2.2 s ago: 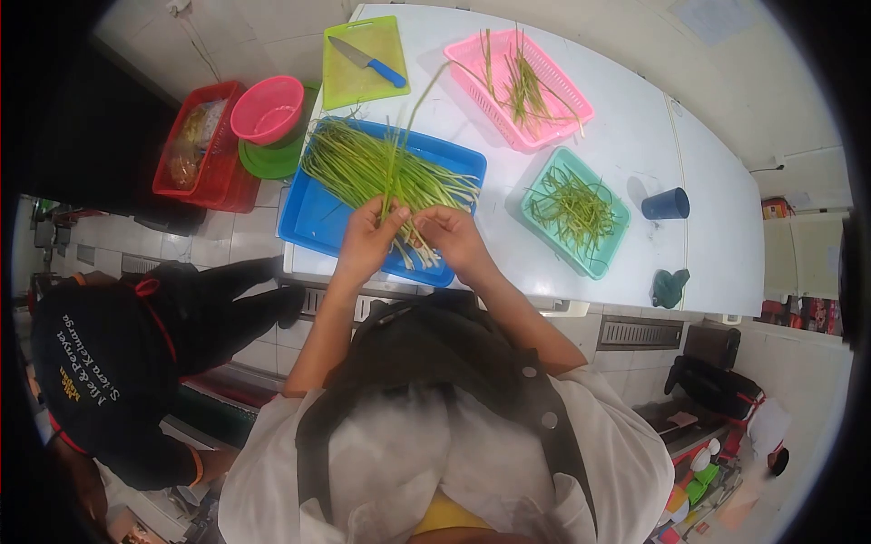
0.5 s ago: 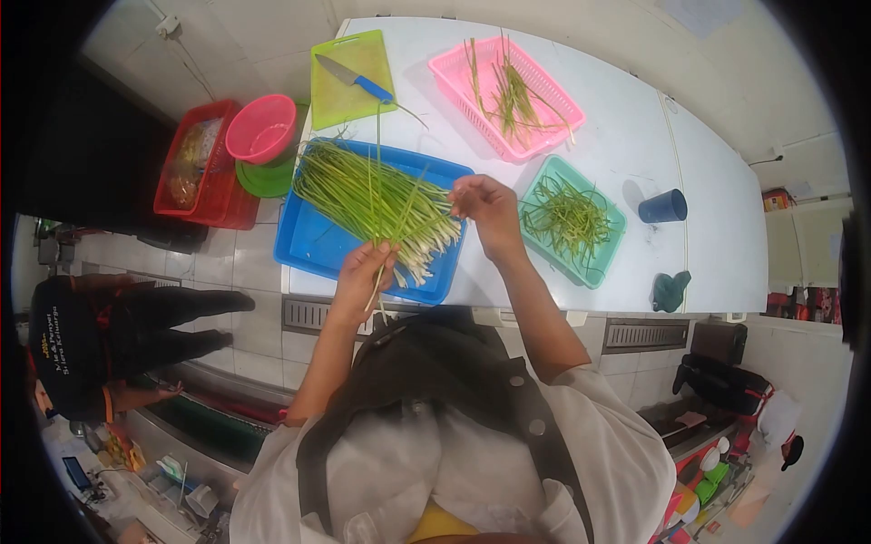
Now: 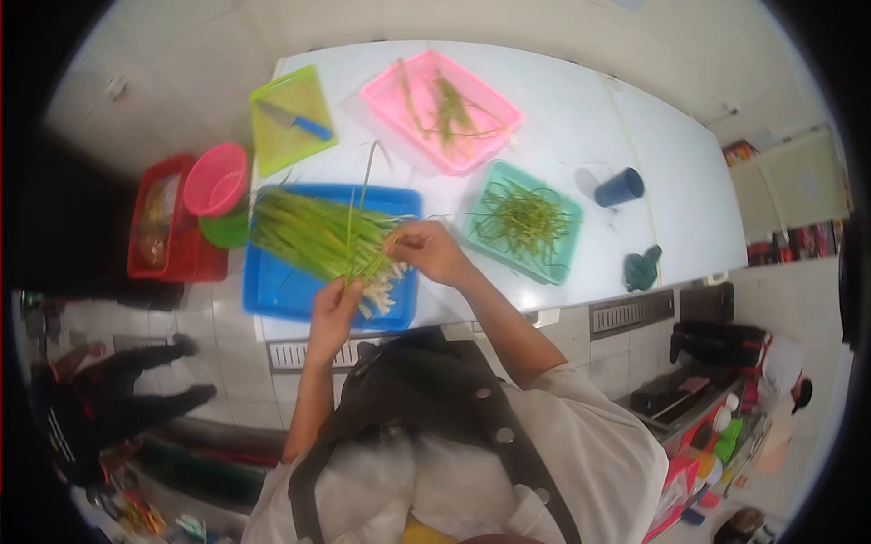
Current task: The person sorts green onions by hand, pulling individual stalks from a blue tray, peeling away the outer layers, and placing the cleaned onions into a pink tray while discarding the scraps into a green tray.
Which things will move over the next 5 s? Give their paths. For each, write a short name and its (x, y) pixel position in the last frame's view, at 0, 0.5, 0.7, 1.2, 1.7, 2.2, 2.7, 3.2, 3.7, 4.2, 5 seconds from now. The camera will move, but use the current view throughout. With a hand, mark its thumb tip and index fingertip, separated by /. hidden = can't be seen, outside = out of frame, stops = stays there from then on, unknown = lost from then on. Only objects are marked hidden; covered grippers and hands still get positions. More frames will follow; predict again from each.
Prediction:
long thin green onion: (352, 245) (333, 245) (333, 226) (344, 221) (363, 237) (371, 253) (373, 266) (382, 273) (377, 283) (352, 202) (467, 83)
thin onion leaf scrap: (386, 245) (515, 192) hidden hidden hidden hidden hidden hidden hidden hidden hidden
thin onion leaf scrap: hidden hidden hidden hidden hidden (375, 215) (557, 171) hidden hidden hidden hidden
left hand: (360, 284)/(369, 289) (354, 286)/(363, 291) (343, 259)/(354, 260) (352, 255)/(362, 247) (331, 281)/(349, 275) (348, 276)/(358, 276) (358, 289)/(370, 298) (388, 297)/(389, 291) (358, 295)/(368, 302) (348, 221)/(351, 209) (297, 290)/(295, 279)
right hand: (389, 252)/(388, 250) (520, 180)/(516, 182) (542, 199)/(548, 172) (400, 240)/(391, 225) (334, 205)/(327, 194) (381, 229)/(379, 230) (530, 171)/(522, 170) (375, 300)/(374, 293) (494, 201)/(483, 213) (387, 248)/(375, 235) (380, 249)/(379, 246)

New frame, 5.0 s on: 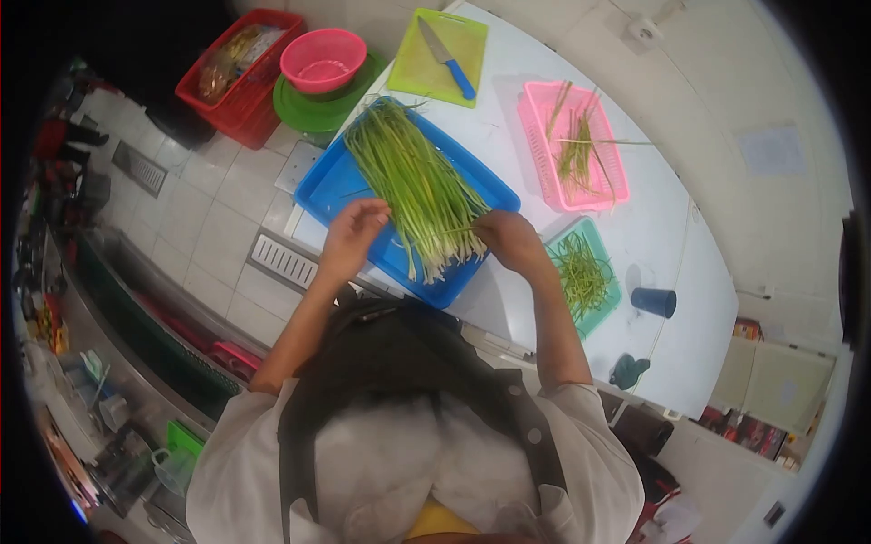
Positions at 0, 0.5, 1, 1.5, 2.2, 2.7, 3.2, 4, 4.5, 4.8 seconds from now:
slender green onion: hidden (458, 172) (489, 226) (481, 244) (467, 235) (594, 132) hidden hidden hidden hidden
green onion with thick white bulb: hidden hidden hidden hidden hidden hidden hidden (444, 200) (447, 210) (453, 215)
left hand: (384, 218)/(384, 205) (447, 212)/(459, 211) (459, 264)/(466, 267) (469, 251)/(467, 256) (464, 197)/(475, 189) (391, 228)/(396, 219) (381, 223)/(388, 215) (443, 233)/(442, 212) (437, 239)/(441, 225) (442, 240)/(445, 237)
right hand: (479, 232)/(476, 228) (564, 201)/(585, 182) (480, 230)/(473, 220) (494, 238)/(489, 231) (472, 281)/(475, 251) (590, 142)/(597, 130) (462, 214)/(470, 196) (450, 233)/(448, 230) (458, 225)/(455, 218) (459, 227)/(458, 224)

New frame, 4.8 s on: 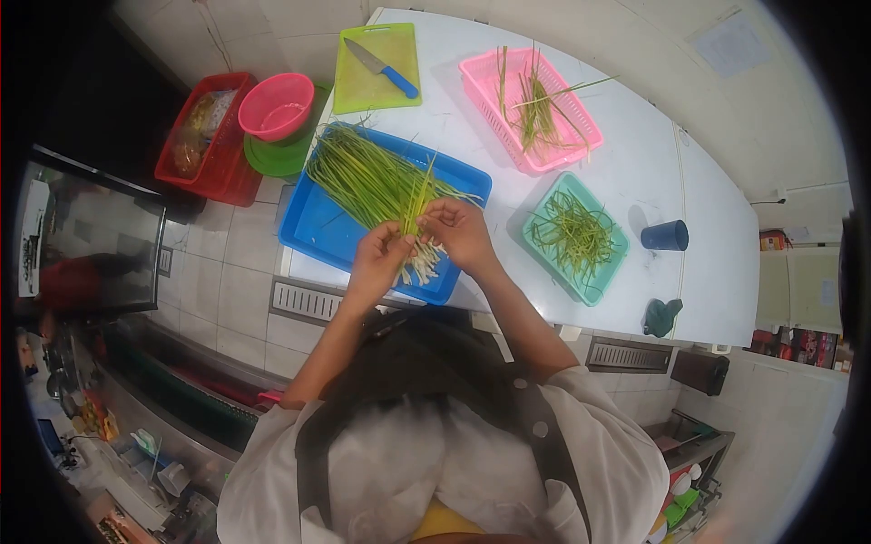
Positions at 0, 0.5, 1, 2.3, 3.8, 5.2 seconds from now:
green onion with thick white bulb: (414, 211) (379, 221) (360, 187) (528, 222) (647, 225) (477, 209)
left hand: (410, 238)/(414, 234) (373, 215)/(378, 216) (356, 198)/(352, 192) (468, 217)/(455, 210) (604, 240)/(598, 241) (474, 230)/(477, 217)
right hand: (421, 220)/(421, 217) (413, 249)/(413, 252) (591, 232)/(594, 220) (521, 222)/(521, 218) (642, 226)/(640, 226) (489, 211)/(487, 215)

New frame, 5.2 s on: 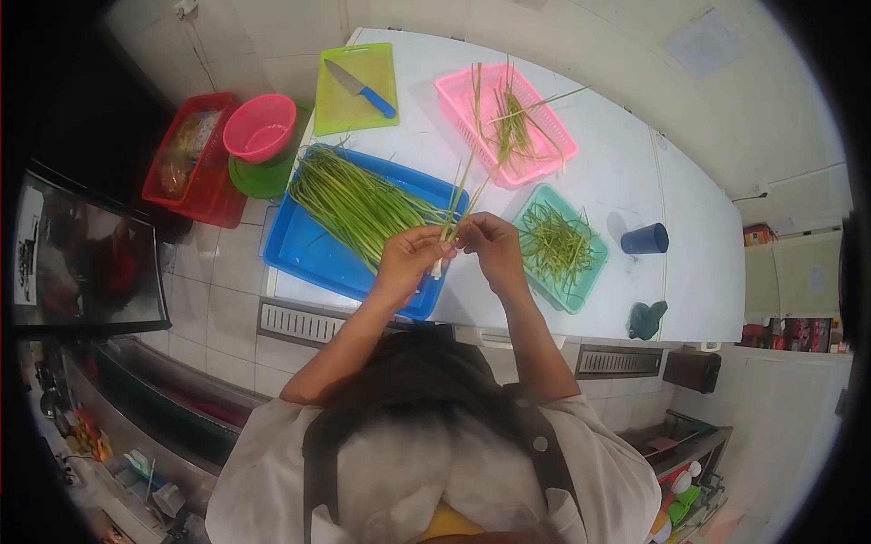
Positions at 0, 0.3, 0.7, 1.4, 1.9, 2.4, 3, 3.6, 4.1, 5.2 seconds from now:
green onion with thick white bulb: (450, 224) (450, 226) (462, 227) (469, 222) (463, 228) (513, 230) (582, 239) (602, 239) (595, 237) (617, 238)
left hand: (448, 245)/(452, 232) (439, 244)/(445, 234) (449, 246)/(453, 237) (447, 247)/(441, 229) (441, 247)/(435, 235) (461, 244)/(462, 226) (546, 253)/(544, 251) (566, 248)/(562, 246) (567, 240)/(564, 230) (561, 248)/(562, 232)
right hand: (462, 225)/(461, 229) (452, 235)/(452, 237) (459, 239)/(456, 231) (467, 230)/(466, 228) (464, 232)/(461, 229) (513, 231)/(511, 229) (574, 242)/(571, 244) (602, 245)/(598, 243) (581, 241)/(580, 241) (607, 238)/(607, 236)

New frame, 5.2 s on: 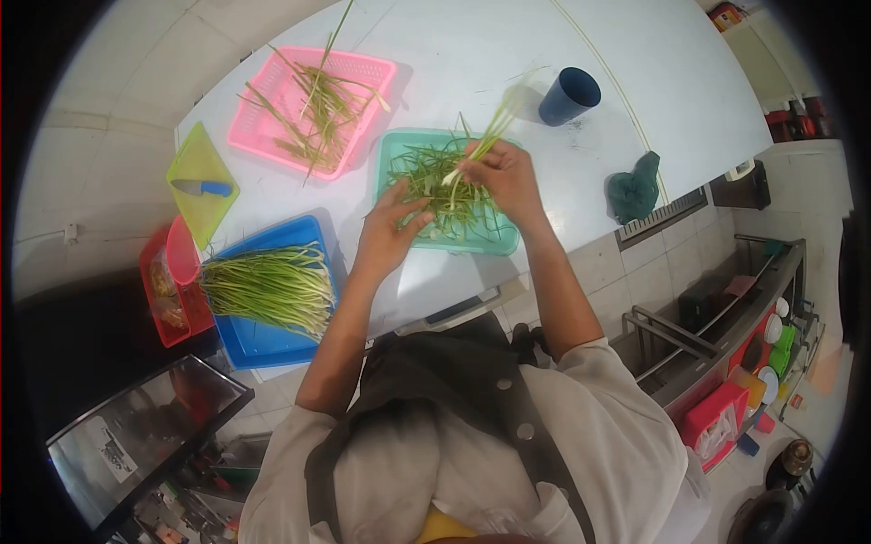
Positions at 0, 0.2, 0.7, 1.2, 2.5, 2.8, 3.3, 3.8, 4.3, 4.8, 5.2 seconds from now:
green onion with thick white bulb: (480, 150) (445, 168) (408, 192) (399, 203) (320, 213) (294, 165) (315, 107) hidden hidden hidden hidden
left hand: (420, 210)/(413, 189) (422, 209)/(422, 191) (405, 230)/(408, 215) (398, 231)/(409, 225) (334, 220)/(346, 213) (290, 234)/(287, 215) (259, 346)/(267, 334) (240, 364)/(246, 352) (244, 352)/(248, 342) (247, 342)/(251, 331) (252, 352)/(255, 342)
right hand: (463, 163)/(466, 156) (430, 200)/(432, 192) (402, 205)/(401, 201) (396, 216)/(397, 212) (369, 214)/(369, 184) (311, 195)/(315, 196) (311, 123)/(340, 96) (331, 132)/(334, 100) (345, 108)/(344, 92) (311, 106)/(321, 95) (304, 90)/(299, 96)

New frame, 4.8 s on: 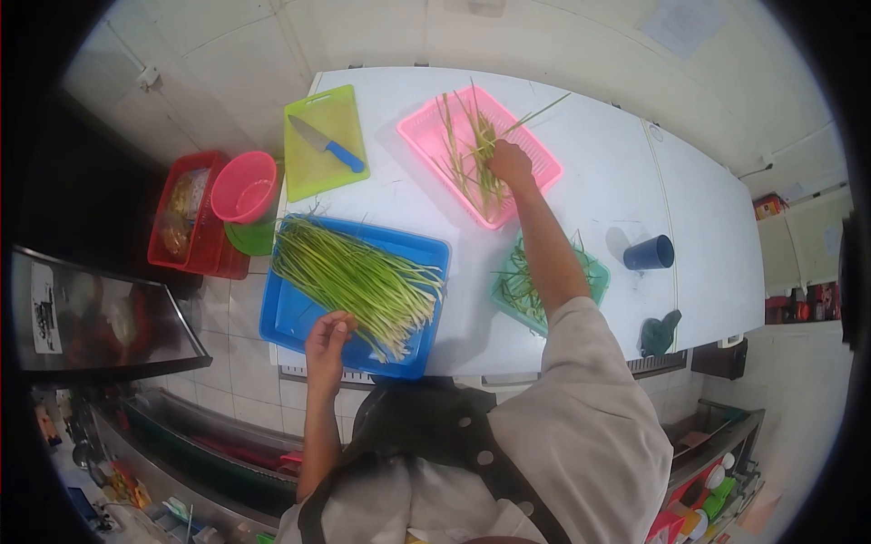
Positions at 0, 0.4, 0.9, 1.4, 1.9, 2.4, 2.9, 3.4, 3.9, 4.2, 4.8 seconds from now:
long thin green onion: (528, 118) (528, 118) (528, 118) (528, 118) (528, 118) (507, 112) (482, 106) (471, 122) stops
small bunch of peeled green onions: (485, 152) (485, 152) (481, 144) (485, 156) (485, 156) (471, 149) (461, 141) (453, 155) stops
leafy green onion: hidden hidden hidden hidden hidden hidden hidden hidden hidden (360, 316) (326, 312)
left hand: (342, 323)/(344, 314) (326, 333)/(329, 325) (331, 327)/(333, 318) (319, 328)/(323, 320) (314, 336)/(317, 328) (317, 335)/(320, 327) (316, 332)/(320, 324) (316, 335)/(318, 325) (326, 333)/(332, 324) (355, 340)/(364, 339) (348, 349)/(359, 332)
right hand: (490, 157)/(498, 153) (505, 144)/(495, 145) (475, 169)/(480, 155) (512, 162)/(511, 153) (497, 163)/(525, 142) (464, 177)/(484, 163) (465, 168)/(474, 154) (471, 166)/(476, 155) (383, 344)/(389, 338) (373, 323)/(377, 322) (361, 331)/(362, 326)

